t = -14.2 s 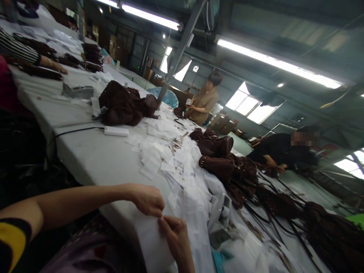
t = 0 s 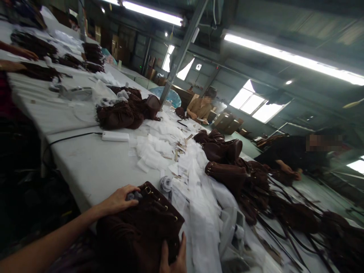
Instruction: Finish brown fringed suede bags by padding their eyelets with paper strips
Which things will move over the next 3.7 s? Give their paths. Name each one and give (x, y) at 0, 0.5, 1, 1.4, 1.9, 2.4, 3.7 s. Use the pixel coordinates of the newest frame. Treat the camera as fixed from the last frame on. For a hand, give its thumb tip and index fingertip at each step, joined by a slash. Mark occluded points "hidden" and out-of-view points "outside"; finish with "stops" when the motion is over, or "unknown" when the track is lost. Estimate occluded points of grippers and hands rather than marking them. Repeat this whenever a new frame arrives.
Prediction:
brown fringed suede bag: (142, 231) (145, 231) (139, 232) (136, 232) (134, 240) (143, 246) (145, 251)
coiled strap wrapped in white paper: (133, 198) (117, 215) stops
left hand: (136, 203)/(140, 193) (155, 218)/(159, 212) (154, 228)/(148, 239) (145, 240)/(148, 245) (133, 244)/(137, 241) (164, 209)/(152, 212) (160, 217)/(156, 228)
right hand: (170, 239)/(184, 233) (152, 247)/(148, 237) (154, 245)/(148, 240) (167, 239)/(174, 228) (193, 241)/(187, 226) (190, 216)/(177, 231) (151, 239)/(148, 220)

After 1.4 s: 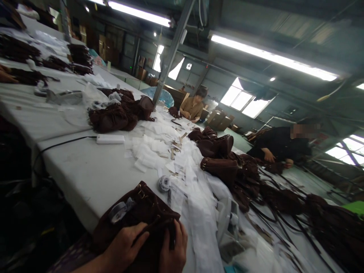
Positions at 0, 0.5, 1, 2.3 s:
brown fringed suede bag: (139, 227) (138, 235) (147, 238) (149, 244)
left hand: (148, 233)/(151, 238) (138, 237)/(141, 236) (165, 203)/(153, 207) (161, 212)/(157, 223)
right hand: (169, 231)/(174, 220) (192, 229)/(187, 218) (188, 207)/(178, 222) (153, 233)/(150, 215)

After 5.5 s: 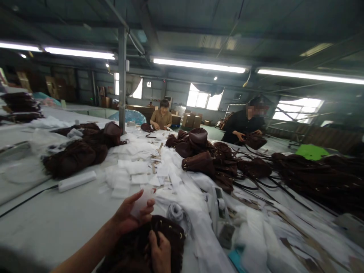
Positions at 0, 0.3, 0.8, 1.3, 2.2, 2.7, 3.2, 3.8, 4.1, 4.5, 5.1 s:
brown fringed suede bag: (145, 249) (138, 272) (133, 270) (132, 267) (129, 271) (128, 272) (132, 268) stops
small white paper strip: (142, 203) (130, 244) (135, 254) (135, 248) (141, 249) (143, 252) (145, 240) (141, 246) (142, 247) (143, 243) (142, 240)
left hand: (144, 191)/(153, 194) (135, 226)/(141, 232) (136, 230)/(137, 241) (143, 231)/(144, 233) (136, 236)/(142, 236) (136, 239)/(140, 241) (144, 240)/(142, 241) (140, 239)/(144, 243) (140, 234)/(146, 237) (142, 233)/(147, 236) (139, 234)/(146, 237)
right hand: (151, 229)/(149, 242) (147, 233)/(147, 242) (150, 230)/(148, 243) (139, 230)/(140, 230) (148, 242)/(151, 245) (151, 246)/(158, 244) (145, 247)/(148, 244) (149, 238)/(153, 240) (146, 237)/(146, 239) (145, 234)/(144, 239) (144, 230)/(143, 236)

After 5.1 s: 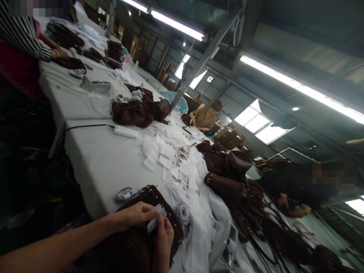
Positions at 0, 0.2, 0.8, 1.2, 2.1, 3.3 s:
small white paper strip: (156, 218) (154, 214) (153, 213) (153, 212) (151, 214) (150, 213)
left hand: (160, 215)/(160, 220) (157, 218)/(158, 218) (155, 216)/(154, 210) (155, 212)/(154, 214) (149, 215)/(149, 218) (152, 221)/(147, 220)

